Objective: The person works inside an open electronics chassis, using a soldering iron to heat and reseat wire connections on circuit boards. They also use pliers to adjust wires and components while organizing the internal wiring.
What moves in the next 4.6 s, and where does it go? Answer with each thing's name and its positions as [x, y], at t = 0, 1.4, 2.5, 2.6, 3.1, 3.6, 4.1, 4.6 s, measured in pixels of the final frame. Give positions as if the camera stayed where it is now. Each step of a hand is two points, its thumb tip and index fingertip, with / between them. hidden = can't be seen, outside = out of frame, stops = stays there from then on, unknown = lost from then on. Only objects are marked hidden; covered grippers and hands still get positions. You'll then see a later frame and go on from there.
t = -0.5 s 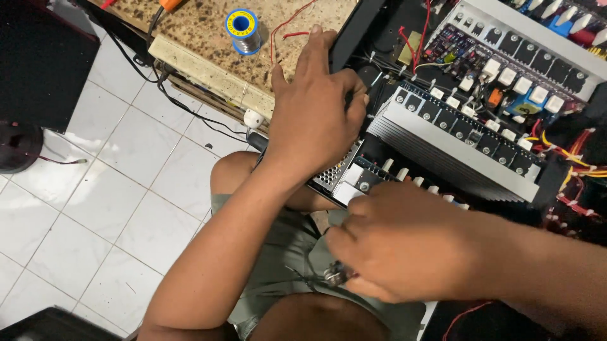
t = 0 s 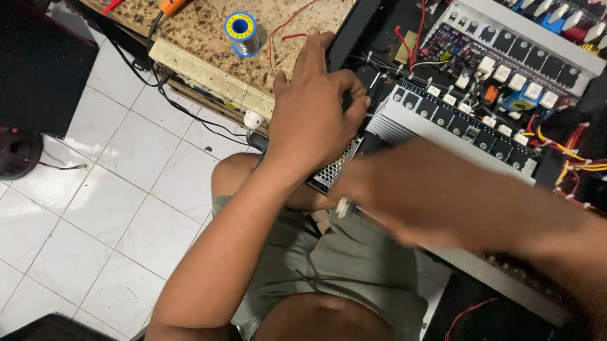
dark red lighter with metal top: [347, 207] [397, 67] [430, 56] [365, 201] [360, 127] [398, 104] [394, 85] [410, 62]
left hand: [364, 102]/[358, 105] [357, 92]/[356, 94] [356, 101]/[352, 103] [357, 99]/[353, 101] [358, 102]/[360, 85] [369, 103]/[366, 94] [373, 101]/[371, 95] [372, 96]/[369, 94]
right hand: [365, 200]/[350, 192] [369, 86]/[368, 68] [420, 70]/[413, 85] [364, 200]/[379, 198] [370, 125]/[354, 100] [409, 91]/[391, 87] [386, 89]/[382, 81] [383, 68]/[385, 70]

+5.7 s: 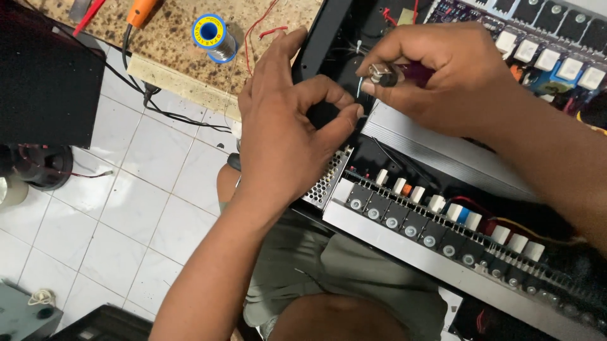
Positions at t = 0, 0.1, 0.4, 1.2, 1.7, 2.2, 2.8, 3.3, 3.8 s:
dark red lighter with metal top: [391, 75] [390, 75] [410, 47] [398, 49] [390, 72] [387, 74] [380, 78] [380, 81] [394, 60]
right hand: [365, 85]/[366, 73] [364, 85]/[367, 75] [376, 62]/[378, 79] [375, 67]/[363, 72] [362, 83]/[361, 91] [363, 85]/[361, 92] [367, 87]/[361, 87] [360, 89]/[356, 82] [367, 71]/[393, 90]

